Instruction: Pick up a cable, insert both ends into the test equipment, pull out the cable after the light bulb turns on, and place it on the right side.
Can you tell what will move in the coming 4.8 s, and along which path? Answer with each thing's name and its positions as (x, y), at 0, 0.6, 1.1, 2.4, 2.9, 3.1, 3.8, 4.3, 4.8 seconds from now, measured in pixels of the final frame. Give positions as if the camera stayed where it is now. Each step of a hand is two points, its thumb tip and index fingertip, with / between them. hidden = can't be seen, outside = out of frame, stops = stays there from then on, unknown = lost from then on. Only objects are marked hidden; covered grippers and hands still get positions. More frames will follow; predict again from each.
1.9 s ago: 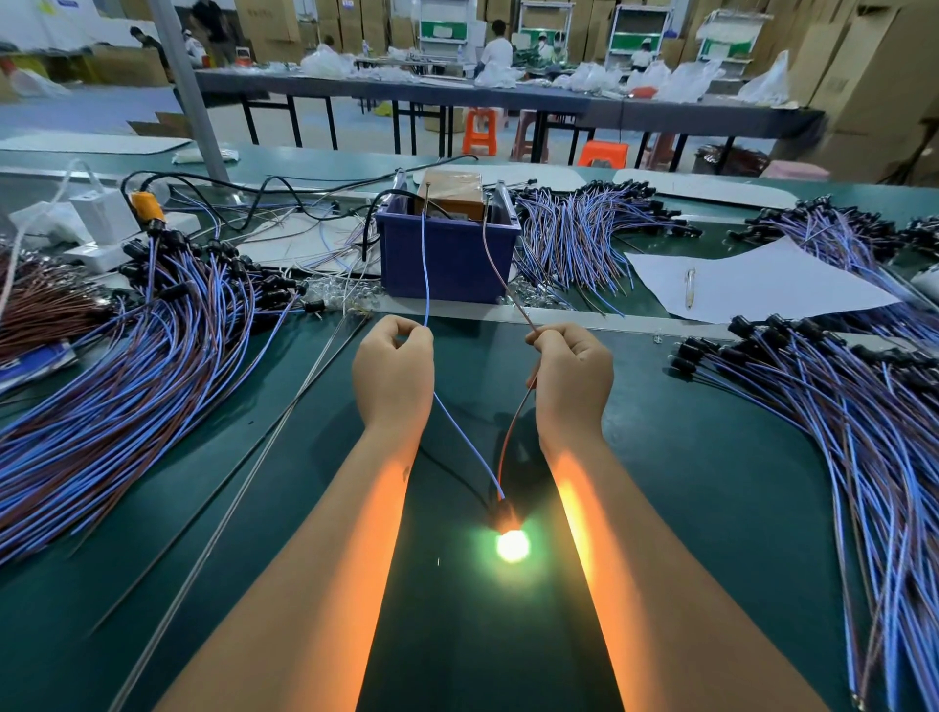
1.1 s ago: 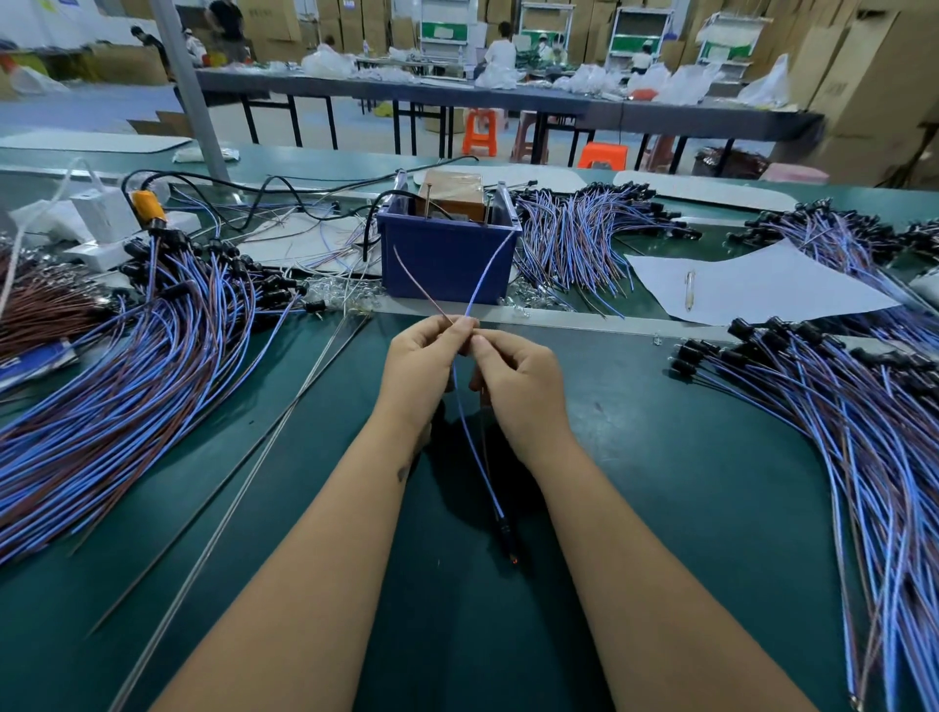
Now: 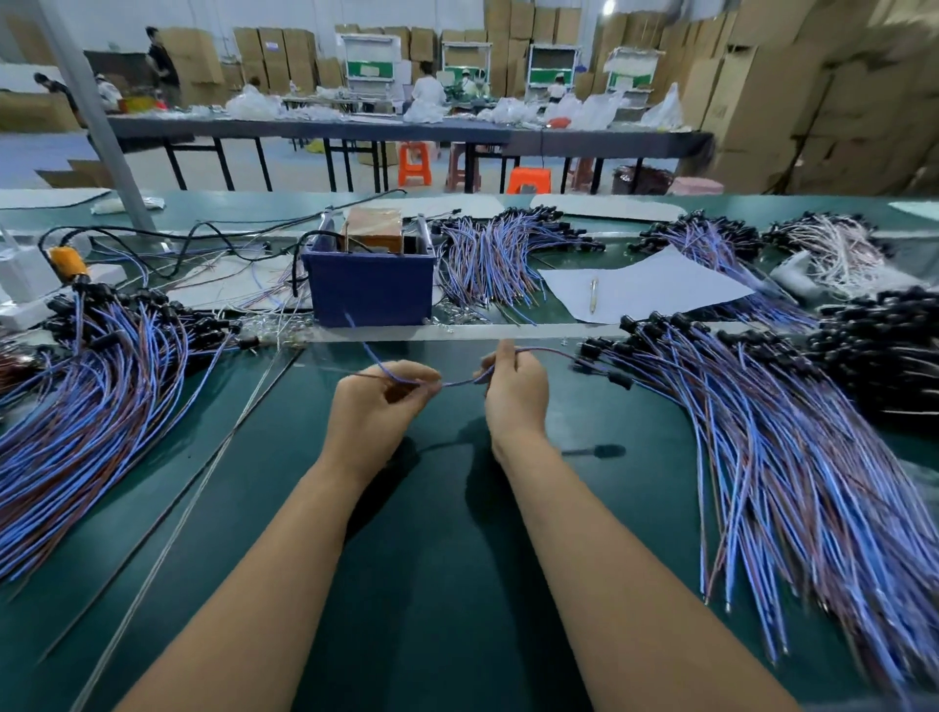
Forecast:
blue and brown cable with bulb: hidden hidden hidden hidden (421, 399) (425, 413) (415, 428) (433, 396) (427, 392)
left hand: (433, 387)/(440, 380) (670, 486)/(731, 479) (503, 417)/(543, 415) (240, 343)/(263, 319) (402, 390)/(428, 385) (394, 394)/(419, 388) (385, 354)/(393, 357) (345, 348)/(360, 351) (342, 347)/(357, 363)
right hand: (506, 340)/(481, 363) (733, 362)/(735, 373) (567, 370)/(562, 350) (393, 372)/(378, 369) (408, 339)/(383, 334) (406, 361)/(388, 348) (390, 364)/(386, 371) (442, 343)/(437, 330) (433, 341)/(429, 326)

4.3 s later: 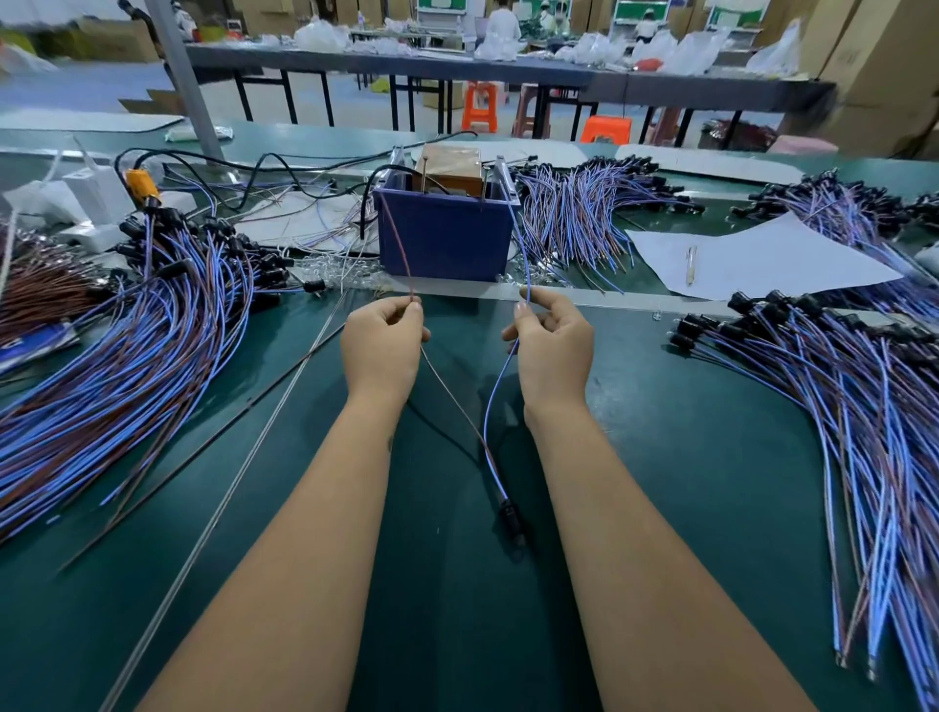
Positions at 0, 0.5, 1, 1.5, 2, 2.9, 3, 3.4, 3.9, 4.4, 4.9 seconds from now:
left hand: (414, 301)/(431, 306) (411, 300)/(427, 320) (403, 298)/(420, 308) (403, 300)/(415, 299) (406, 298)/(418, 300) (390, 285)/(402, 279) (389, 284)/(402, 279) (404, 288)/(416, 286) stops

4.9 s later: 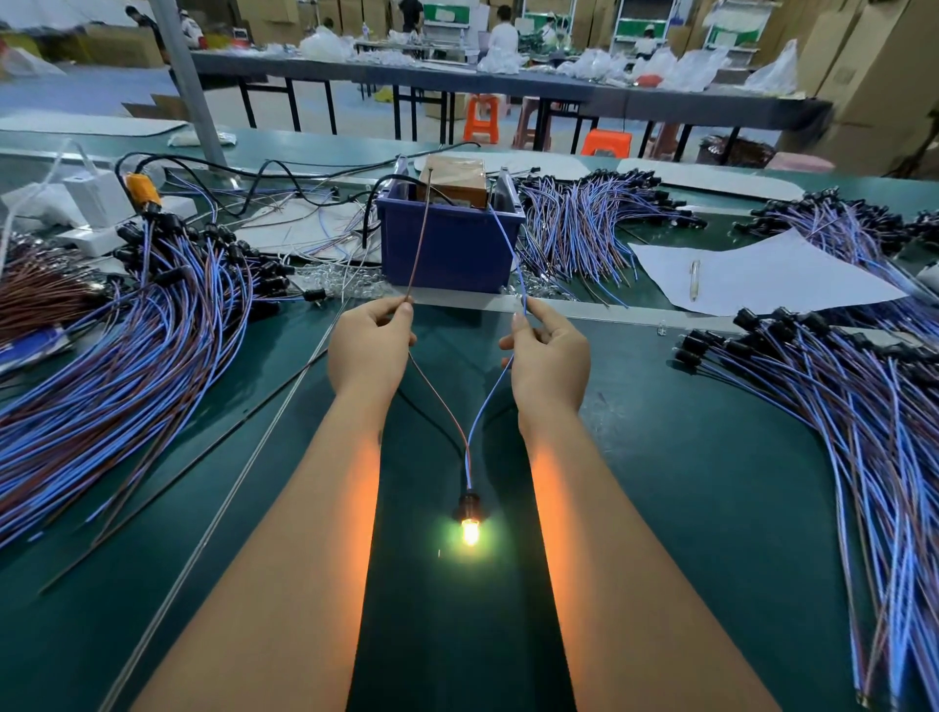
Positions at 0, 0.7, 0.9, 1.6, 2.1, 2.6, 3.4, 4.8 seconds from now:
blue and brown cable with bulb: (505, 371) (503, 371) (503, 372) (472, 381) (444, 311) (438, 306) (624, 400) hidden
left hand: (403, 300)/(413, 298) (402, 299)/(412, 296) (402, 300)/(411, 298) (448, 300)/(458, 309) (406, 291)/(408, 300) (420, 299)/(419, 306) (616, 450)/(624, 449) (441, 363)/(465, 358)
right hand: (521, 314)/(523, 294) (520, 315)/(520, 294) (519, 314)/(519, 293) (466, 331)/(450, 315) (448, 337)/(448, 294) (477, 309)/(469, 272) (639, 324)/(618, 348) (476, 360)/(451, 353)

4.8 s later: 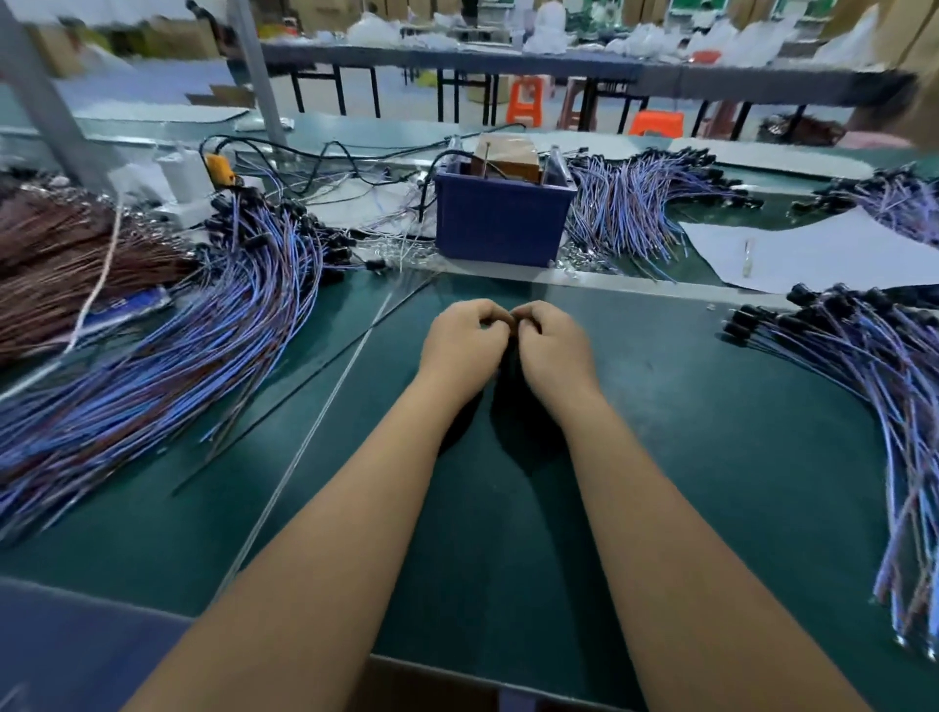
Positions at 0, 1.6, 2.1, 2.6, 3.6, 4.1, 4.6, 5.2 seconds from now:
blue and brown cable with bulb: hidden (428, 228) (662, 327) (579, 296) (532, 357) (515, 339) (518, 361) (483, 338)
left hand: (494, 326)/(517, 322) (431, 256)/(428, 229) (661, 313)/(700, 325) (517, 289)/(549, 299) (526, 292)/(535, 295) (510, 302)/(516, 305) (525, 312)/(530, 321) (480, 288)/(491, 281)

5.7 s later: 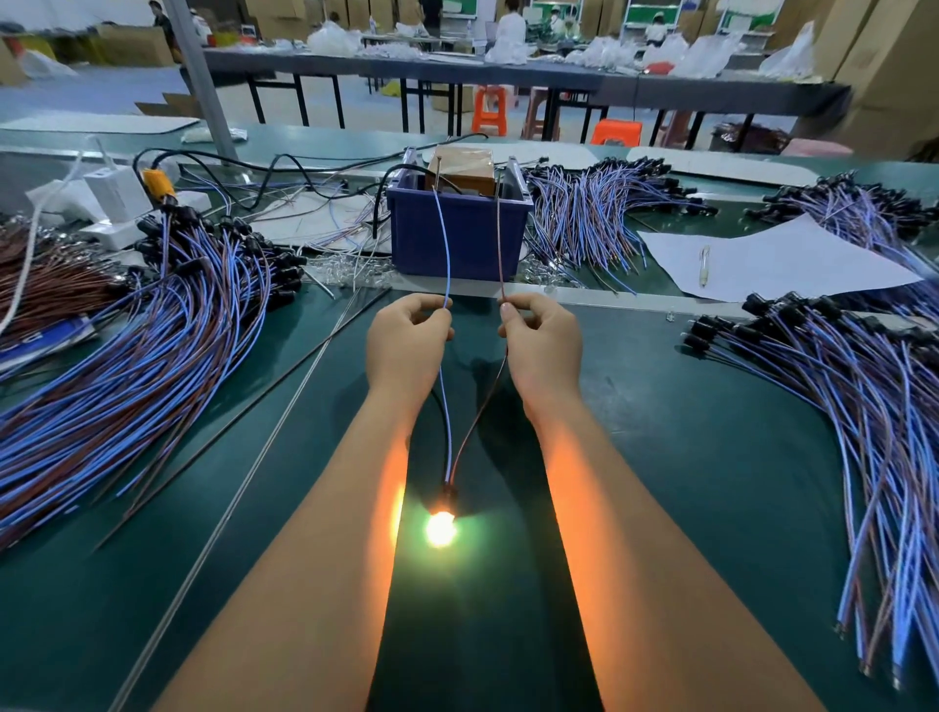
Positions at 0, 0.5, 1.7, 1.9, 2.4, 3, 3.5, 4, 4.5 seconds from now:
blue and brown cable with bulb: (442, 370) (442, 371) (468, 382) (457, 366) (467, 295) (609, 390) hidden hidden hidden
left hand: (441, 312)/(453, 302) (443, 312)/(455, 304) (465, 300)/(475, 322) (434, 296)/(440, 306) (415, 292)/(411, 297) (591, 429)/(609, 433) (651, 463)/(696, 479) (512, 340)/(535, 329) (322, 320)/(324, 311)
right hand: (505, 304)/(496, 300) (522, 302)/(510, 298) (472, 321)/(469, 316) (466, 346)/(444, 305) (534, 285)/(505, 281) (622, 311)/(600, 331) (770, 369)/(771, 366) (573, 342)/(566, 308) (460, 351)/(457, 337)

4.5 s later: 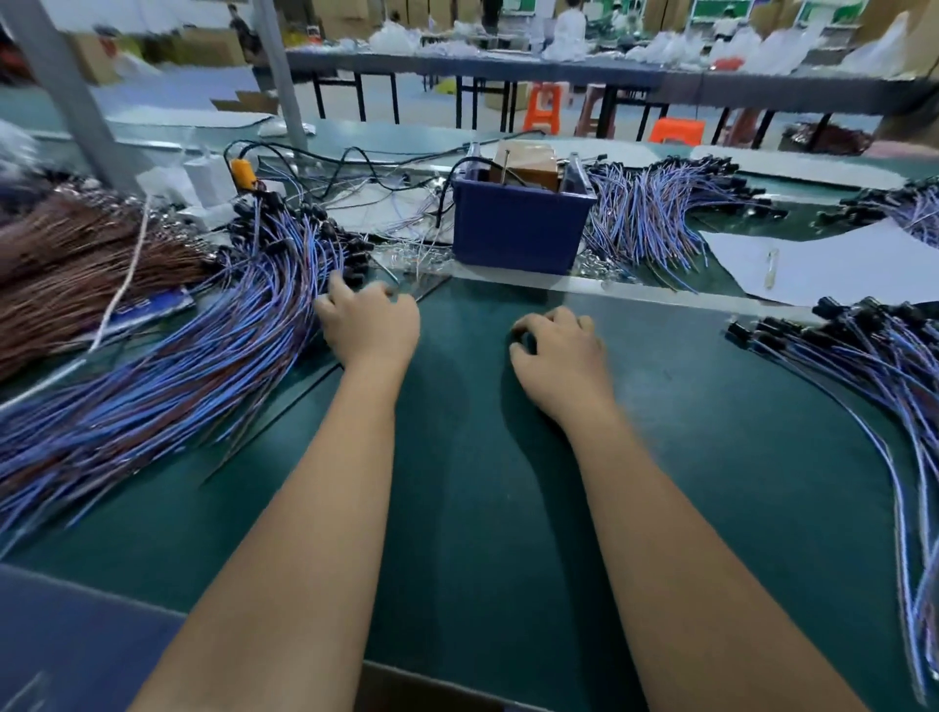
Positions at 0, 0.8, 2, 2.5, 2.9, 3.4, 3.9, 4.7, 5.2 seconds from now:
blue and brown cable with bulb: hidden hidden (492, 294) (496, 384) (557, 324) (573, 373) (598, 391) (584, 382) (584, 378)
left hand: (390, 301)/(391, 294) (364, 313)/(356, 286) (452, 249)/(491, 252) (534, 306)/(526, 347) (552, 324)/(554, 336) (514, 299)/(521, 309) (463, 275)/(472, 267) (471, 284)/(479, 273) (480, 296)/(489, 291)
right hand: (518, 337)/(514, 325) (514, 339)/(509, 336) (503, 337)/(497, 309) (551, 302)/(547, 290) (564, 303)/(562, 296) (592, 300)/(580, 307) (627, 297)/(614, 277) (603, 289)/(591, 270) (606, 291)/(597, 268)

